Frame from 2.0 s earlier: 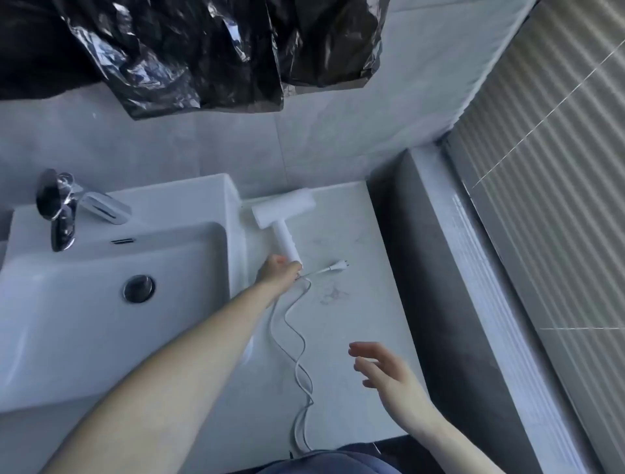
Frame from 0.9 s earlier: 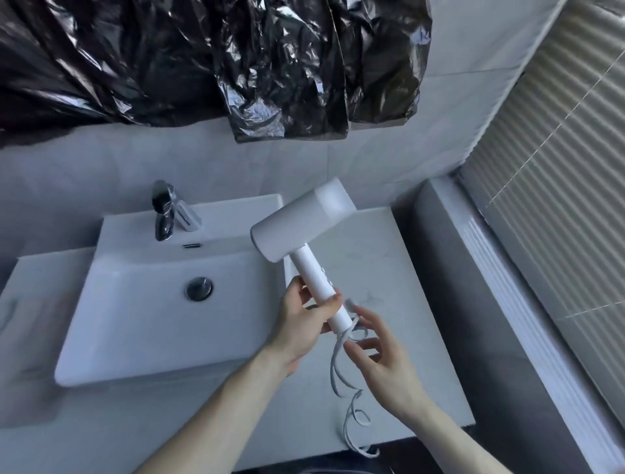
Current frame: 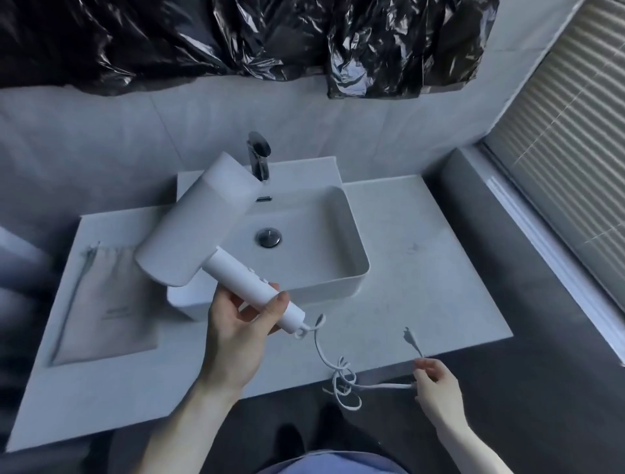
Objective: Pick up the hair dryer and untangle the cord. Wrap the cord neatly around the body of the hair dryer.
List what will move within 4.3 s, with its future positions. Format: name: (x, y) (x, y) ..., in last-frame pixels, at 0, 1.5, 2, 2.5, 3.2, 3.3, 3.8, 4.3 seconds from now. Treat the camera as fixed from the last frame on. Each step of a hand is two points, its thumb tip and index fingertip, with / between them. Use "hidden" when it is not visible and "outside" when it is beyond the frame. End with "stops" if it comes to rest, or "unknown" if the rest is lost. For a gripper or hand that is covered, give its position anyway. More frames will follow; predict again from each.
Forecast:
white corded hair dryer: (212, 254) (164, 399) (127, 467) outside outside outside outside outside
left hand: (282, 301)/(264, 286) (219, 460)/(207, 421) unknown
right hand: (418, 373)/(410, 365) (243, 459)/(249, 429) (281, 434)/(280, 446) outside outside outside outside outside

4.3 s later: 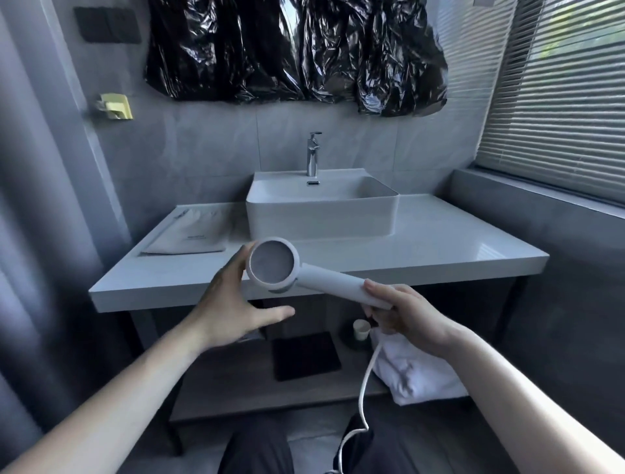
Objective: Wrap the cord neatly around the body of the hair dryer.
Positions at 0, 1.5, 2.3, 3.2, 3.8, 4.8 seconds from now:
white corded hair dryer: (301, 274) (263, 180) (294, 226) (276, 197) (224, 152) (298, 228)
left hand: (291, 311)/(278, 250) (266, 169)/(255, 169) (303, 227)/(283, 213) (271, 194)/(284, 198) (226, 143)/(212, 142) (299, 235)/(283, 204)
right hand: (363, 281)/(371, 313) (340, 237)/(325, 247) (370, 179)/(395, 212) (367, 179)/(366, 199) (351, 229)/(360, 266) (395, 127)/(393, 158)

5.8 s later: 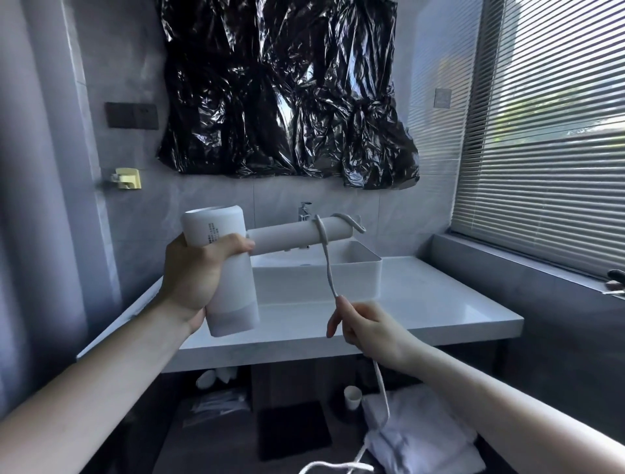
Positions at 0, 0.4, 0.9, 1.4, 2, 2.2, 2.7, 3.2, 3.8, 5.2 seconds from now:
white corded hair dryer: (246, 247) (235, 250) (269, 288) (277, 296) (263, 253) (247, 237) (230, 251) (260, 291) (260, 288) (245, 276)
left hand: (251, 244)/(240, 237) (242, 244)/(224, 234) (275, 290)/(258, 274) (283, 298)/(277, 291) (267, 249)/(262, 245) (251, 233)/(244, 230) (236, 244)/(218, 233) (264, 295)/(248, 280) (258, 293)/(259, 285) (253, 275)/(234, 263)
right hand: (338, 292)/(334, 336) (343, 291)/(350, 324) (353, 245)/(361, 265) (367, 250)/(372, 266) (354, 276)/(344, 305) (349, 301)/(343, 331) (345, 291)/(347, 328) (356, 245)/(359, 266) (349, 252)/(356, 274) (339, 310)/(348, 329)

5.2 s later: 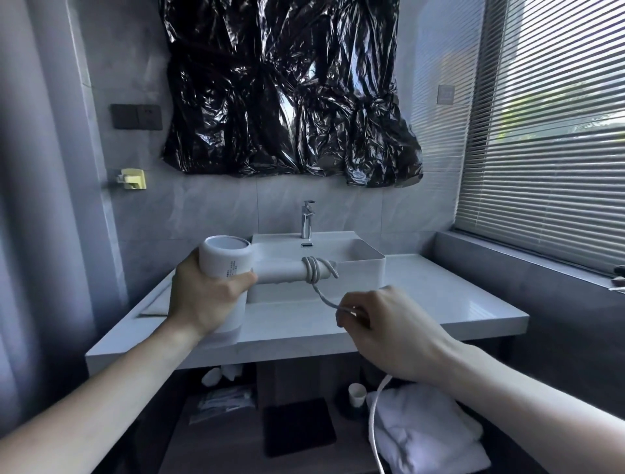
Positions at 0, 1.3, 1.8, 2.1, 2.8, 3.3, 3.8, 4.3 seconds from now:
white corded hair dryer: (249, 274) (264, 279) (240, 261) (239, 282) (273, 322) (263, 321) (233, 397) (226, 459)
left hand: (257, 272)/(238, 261) (264, 282)/(261, 277) (248, 258)/(235, 251) (246, 278)/(230, 268) (278, 325)/(267, 315) (268, 327)/(259, 318) (240, 397)/(228, 384) (230, 454)/(220, 430)
right hand: (343, 307)/(351, 325) (345, 283)/(353, 309) (330, 325)/(330, 360) (349, 299)/(359, 323) (351, 264)/(366, 273) (363, 318)/(366, 326) (326, 427)/(324, 470) (339, 427)/(348, 446)

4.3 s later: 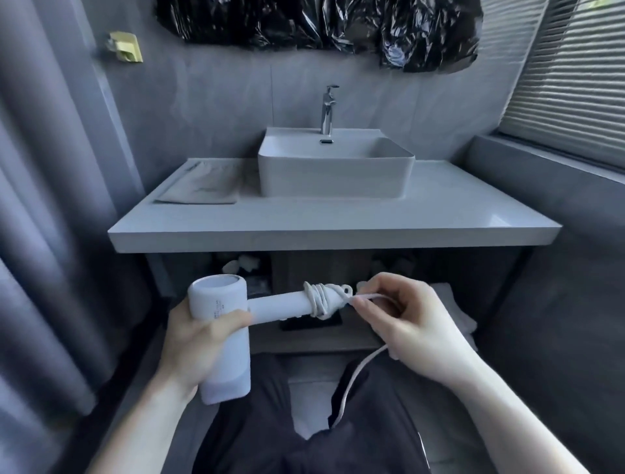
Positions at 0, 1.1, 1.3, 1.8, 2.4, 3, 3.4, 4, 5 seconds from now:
white corded hair dryer: (246, 317) (259, 320) (242, 300) (237, 309) (271, 344) (261, 324) (238, 304) (253, 331) (270, 351)
left hand: (250, 314)/(239, 296) (256, 324)/(258, 313) (244, 299)/(246, 296) (243, 306)/(227, 287) (278, 352)/(266, 335) (262, 331)/(257, 312) (246, 303)/(232, 288) (260, 330)/(246, 307) (277, 361)/(268, 341)
right hand: (357, 299)/(365, 315) (343, 320)/(344, 326) (341, 309)/(328, 348) (350, 315)/(356, 343) (362, 259)/(367, 285) (362, 328)/(364, 332) (332, 342)/(323, 380) (353, 316)/(373, 351) (338, 298)/(351, 308)

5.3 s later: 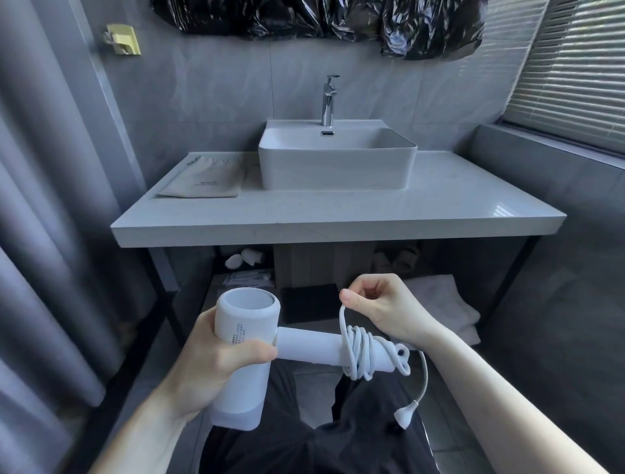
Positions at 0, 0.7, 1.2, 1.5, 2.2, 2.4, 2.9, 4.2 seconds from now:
white corded hair dryer: (272, 345) (233, 303) (229, 311) (253, 325) (278, 352) (272, 341) (240, 310) (256, 327)
left hand: (276, 354)/(270, 337) (237, 307)/(231, 293) (234, 308)/(218, 289) (259, 327)/(245, 296) (279, 363)/(273, 331) (275, 353)/(265, 322) (242, 319)/(237, 300) (262, 333)/(246, 305)
right hand: (337, 290)/(349, 310) (338, 327)/(347, 364) (344, 342)/(363, 367) (352, 313)/(368, 335) (350, 279)/(357, 293) (358, 279)/(357, 300) (346, 315)/(349, 347) (353, 345)/(360, 357)

